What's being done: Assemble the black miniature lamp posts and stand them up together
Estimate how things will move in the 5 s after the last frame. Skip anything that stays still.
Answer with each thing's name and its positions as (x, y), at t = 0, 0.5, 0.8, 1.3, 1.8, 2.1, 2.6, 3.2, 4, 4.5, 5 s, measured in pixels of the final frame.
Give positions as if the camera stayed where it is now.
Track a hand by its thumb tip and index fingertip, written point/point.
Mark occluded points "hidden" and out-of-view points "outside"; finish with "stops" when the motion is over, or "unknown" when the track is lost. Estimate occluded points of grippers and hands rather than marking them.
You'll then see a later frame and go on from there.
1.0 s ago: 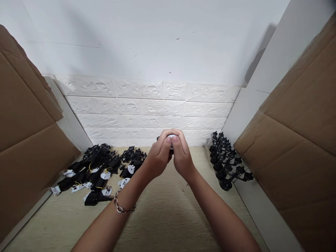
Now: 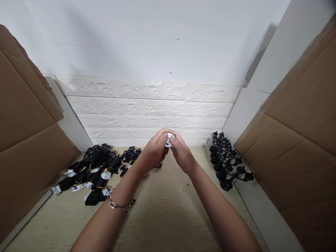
black three-lantern miniature lamp post: (167, 146) (166, 147) (167, 147) (167, 147) (165, 144) (165, 143) (170, 136) (175, 136) (173, 143) (176, 146) (176, 145)
left hand: (168, 134)/(174, 138) (168, 137)/(174, 141) (168, 138)/(176, 142) (169, 137)/(176, 141) (164, 130)/(171, 138) (163, 130)/(171, 137) (178, 143)/(161, 125) (166, 131)/(173, 127) (171, 138)/(175, 138) (173, 138)/(178, 148) (173, 140)/(181, 144)
right hand: (169, 139)/(164, 135) (165, 149)/(162, 138) (165, 150)/(163, 138) (165, 148)/(162, 136) (167, 142)/(170, 126) (171, 141)/(173, 124) (171, 141)/(171, 127) (171, 143)/(180, 120) (177, 133)/(174, 126) (181, 138)/(177, 130) (181, 138)/(177, 139)

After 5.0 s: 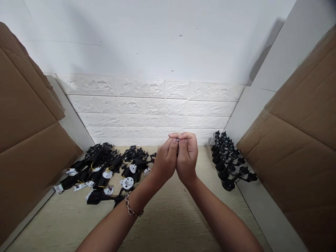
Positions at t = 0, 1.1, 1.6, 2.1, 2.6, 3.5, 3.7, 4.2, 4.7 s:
black three-lantern miniature lamp post: (177, 145) (183, 145) (185, 151) (181, 152) (176, 150) (197, 142) stops
left hand: (175, 139)/(183, 143) (179, 142)/(188, 143) (188, 171)/(193, 170) (174, 173)/(184, 166) (170, 167)/(178, 161) (175, 165)/(173, 164) stops
right hand: (183, 138)/(179, 139) (209, 126)/(201, 122) (191, 133)/(190, 140) (190, 133)/(190, 137) (186, 138)/(184, 140) (203, 134)/(201, 136) (202, 134)/(200, 135) (204, 134)/(201, 134) (201, 135)/(200, 130)

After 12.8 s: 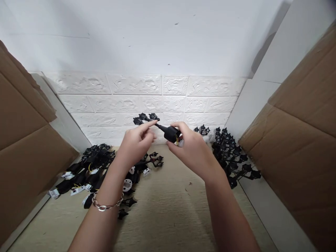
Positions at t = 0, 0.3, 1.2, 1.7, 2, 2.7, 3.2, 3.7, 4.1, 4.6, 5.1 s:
black three-lantern miniature lamp post: (161, 128) (164, 144) (158, 150) (158, 150) (161, 152) (179, 153) (177, 157) (174, 150) (171, 148) (163, 144) (160, 143)
left hand: (154, 133)/(157, 122) (154, 132)/(161, 129) (163, 161)/(172, 146) (165, 161)/(171, 150) (163, 164)/(166, 147) (195, 192)/(172, 122) (191, 165)/(181, 130) (183, 160)/(186, 152) (178, 157)/(180, 149) (174, 150)/(172, 139) (169, 146)/(165, 143)
right hand: (171, 141)/(169, 130) (175, 152)/(164, 145) (171, 160)/(161, 146) (175, 155)/(167, 145) (178, 159)/(167, 146) (178, 138)/(188, 148) (185, 138)/(183, 141) (189, 154)/(177, 138) (181, 153)/(167, 139) (170, 150)/(162, 131) (162, 145)/(157, 133)

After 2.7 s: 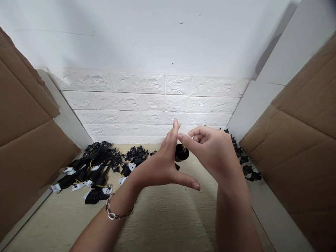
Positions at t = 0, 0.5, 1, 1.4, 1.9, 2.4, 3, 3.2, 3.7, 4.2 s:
black three-lantern miniature lamp post: (181, 152) (178, 155) (176, 149) (172, 147) (165, 142) (161, 142) (160, 139) (165, 139) (169, 137) (171, 138)
left hand: (196, 191)/(174, 121) (192, 164)/(182, 129) (184, 159)/(187, 151) (179, 156)/(181, 148) (176, 148)/(174, 138) (170, 144)/(167, 141) (158, 124)/(165, 127) (160, 128)/(168, 129) (173, 134)/(176, 127) (176, 140)/(169, 115)
right hand: (180, 136)/(189, 147) (188, 137)/(185, 140) (190, 153)/(180, 136) (182, 152)/(169, 138) (172, 148)/(164, 129) (164, 144)/(159, 131) (161, 131)/(156, 124) (172, 129)/(160, 129) (180, 131)/(167, 130) (185, 133)/(172, 133)

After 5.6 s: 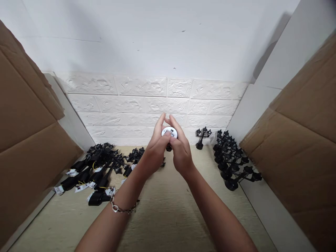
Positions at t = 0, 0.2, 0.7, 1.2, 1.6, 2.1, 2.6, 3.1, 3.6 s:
black three-lantern miniature lamp post: (169, 139) (157, 133) (149, 130) (160, 131) (162, 129) (199, 141) (200, 143) stops
left hand: (169, 133)/(165, 115) (153, 128)/(161, 120) (126, 119)/(132, 135) (139, 118)/(146, 132) (138, 115)/(154, 126) (158, 137)/(155, 140) (162, 147)/(157, 145) (156, 145)/(157, 144) (153, 145)/(153, 145)
right hand: (171, 136)/(169, 116) (180, 126)/(171, 117) (176, 125)/(176, 126) unknown

